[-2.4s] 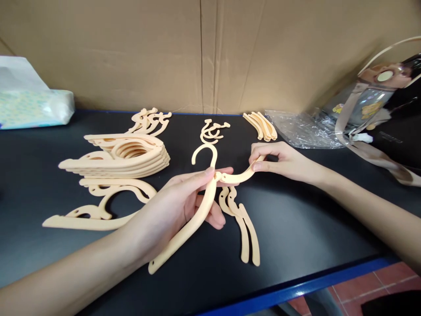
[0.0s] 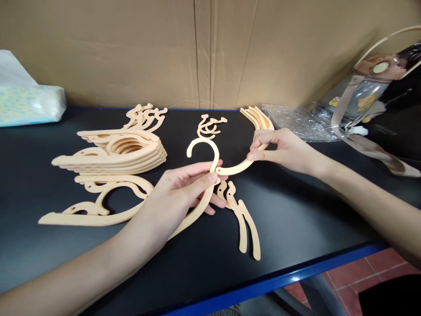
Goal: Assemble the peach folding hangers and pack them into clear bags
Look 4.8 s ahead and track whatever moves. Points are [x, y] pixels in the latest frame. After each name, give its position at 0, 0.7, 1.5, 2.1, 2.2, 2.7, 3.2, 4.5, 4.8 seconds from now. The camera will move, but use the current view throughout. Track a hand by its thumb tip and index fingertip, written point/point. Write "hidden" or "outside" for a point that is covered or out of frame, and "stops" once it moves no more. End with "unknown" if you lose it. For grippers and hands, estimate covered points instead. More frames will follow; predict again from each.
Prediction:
peach hanger body with hook: [207, 195] [207, 194] [213, 196] [211, 193] [211, 191] [234, 157] [245, 159] [240, 165] [242, 164]
peach curved hanger arm: [242, 166] [245, 174] [247, 179] [241, 180] [240, 174] [261, 151] [269, 151] [284, 152] [283, 152]
peach notched hanger end piece: [239, 218] [239, 218] [239, 218] [239, 218] [239, 218] [239, 218] [239, 218] [211, 221] [200, 185]
left hand: [226, 177]/[231, 171] [219, 169]/[228, 162] [230, 172]/[240, 165] [229, 174]/[234, 172] [229, 176]/[232, 167] [209, 175]/[216, 169] [216, 189]/[217, 184] [222, 194]/[216, 206] [217, 184]/[208, 192]
right hand: [244, 159]/[255, 161] [241, 185]/[250, 181] [243, 191]/[253, 185] [237, 184]/[255, 185] [240, 174]/[255, 176] [258, 148]/[272, 158] [260, 151]/[268, 152] [234, 170]/[232, 172] [235, 170]/[233, 171]

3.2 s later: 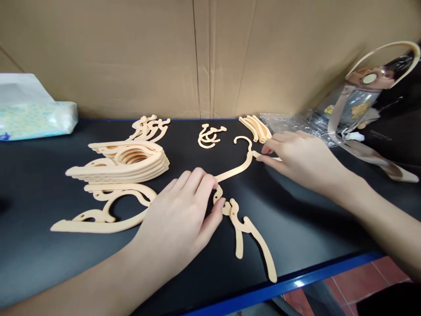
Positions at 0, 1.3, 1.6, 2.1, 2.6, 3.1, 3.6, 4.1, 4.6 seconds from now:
peach hanger body with hook: [243, 167] [239, 173] [240, 171] [242, 171] [242, 176] [242, 182] [243, 182] stops
peach curved hanger arm: [266, 158] [279, 160] [279, 160] [277, 161] [276, 162] [274, 163] [275, 163] [277, 167] [278, 166]
peach notched hanger end piece: [237, 226] [210, 227] [200, 193] [209, 204] [207, 204] [210, 202] [211, 202] [181, 214] [138, 231]
left hand: [216, 196]/[217, 191] [221, 201]/[215, 213] [216, 192]/[208, 199] [215, 198]/[203, 215] [209, 200]/[201, 211] [225, 204]/[204, 214] [224, 203]/[206, 215] [219, 205]/[202, 218] [219, 204]/[203, 216]
right hand: [258, 159]/[266, 159] [233, 177]/[231, 179] [234, 177]/[232, 178] [232, 179]/[233, 179] [232, 186]/[233, 184] [233, 196]/[233, 191] [233, 198]/[233, 193] [233, 201]/[232, 196] [233, 202]/[233, 195]

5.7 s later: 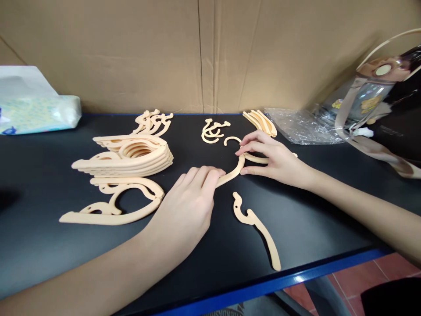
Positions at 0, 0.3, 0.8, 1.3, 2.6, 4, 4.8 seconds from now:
peach hanger body with hook: [237, 170] [236, 177] [212, 185] [207, 185] [180, 176] [179, 172] [178, 172]
peach curved hanger arm: [264, 161] [261, 162] [246, 182] [234, 194] [227, 202] [221, 211] [219, 214]
peach notched hanger end piece: hidden hidden [201, 160] [211, 157] [203, 163] [200, 160] [199, 159]
peach notched hanger end piece: [259, 225] [259, 225] [259, 225] [262, 233] [255, 189] [254, 212] [271, 220]
left hand: [206, 189]/[222, 179] [193, 190]/[218, 169] [214, 193]/[216, 188] [205, 193]/[221, 179] [228, 205]/[227, 211] [241, 213]/[247, 214] [242, 219]/[244, 226]
right hand: [241, 173]/[237, 158] [243, 180]/[239, 170] [244, 206]/[230, 191] [237, 227]/[247, 209] [256, 193]/[262, 201] [272, 232]/[265, 228] [255, 234]/[256, 224]

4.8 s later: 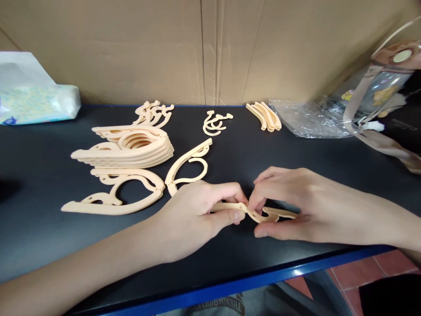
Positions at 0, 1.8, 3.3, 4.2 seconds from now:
peach hanger body with hook: [178, 163] [213, 186] [263, 180] [269, 188]
peach curved hanger arm: [219, 206] [249, 190] [261, 221] [268, 230]
peach notched hanger end piece: [273, 213] hidden [236, 212] hidden
left hand: [243, 212]/[244, 219] [206, 179]/[222, 170] [248, 220]/[249, 171] [256, 228]/[258, 183]
right hand: [255, 227]/[257, 217] [269, 177]/[258, 188] [247, 214]/[241, 199] [244, 223]/[249, 209]

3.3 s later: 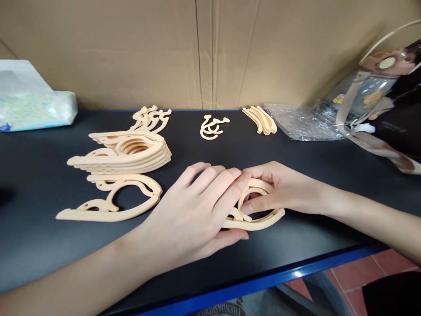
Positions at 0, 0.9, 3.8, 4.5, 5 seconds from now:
peach hanger body with hook: [260, 184] [266, 193] [147, 190] [148, 188] [149, 186]
peach curved hanger arm: [258, 225] [266, 235] [133, 222] [134, 221] [136, 216]
peach notched hanger end piece: [234, 216] hidden [111, 217] hidden hidden
left hand: [246, 224]/[246, 175] [254, 232]/[255, 187] [107, 200]/[157, 191] [120, 209]/[155, 186] [114, 211]/[153, 181]
right hand: [244, 218]/[238, 203] [242, 227]/[246, 213] [242, 224]/[231, 214] stops

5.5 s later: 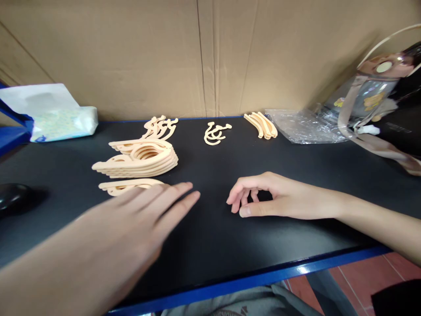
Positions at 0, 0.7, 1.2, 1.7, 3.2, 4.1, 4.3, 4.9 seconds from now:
peach hanger hook: hidden [208, 141] [208, 141] [208, 141] [221, 175] [222, 187] stops
peach curved hanger arm: hidden hidden hidden hidden hidden [254, 140] [244, 160] [245, 159]
peach curved hanger arm: hidden hidden hidden hidden hidden [256, 134] [246, 154] [250, 135]
left hand: [159, 228]/[196, 196] [228, 221]/[243, 200] [228, 223]/[243, 201] [229, 232]/[245, 219] [226, 207]/[239, 199] [227, 203]/[232, 195] [227, 207]/[230, 198] [226, 204]/[229, 200]
right hand: [239, 215]/[230, 210] [171, 135]/[161, 128] [164, 142]/[165, 141] unknown

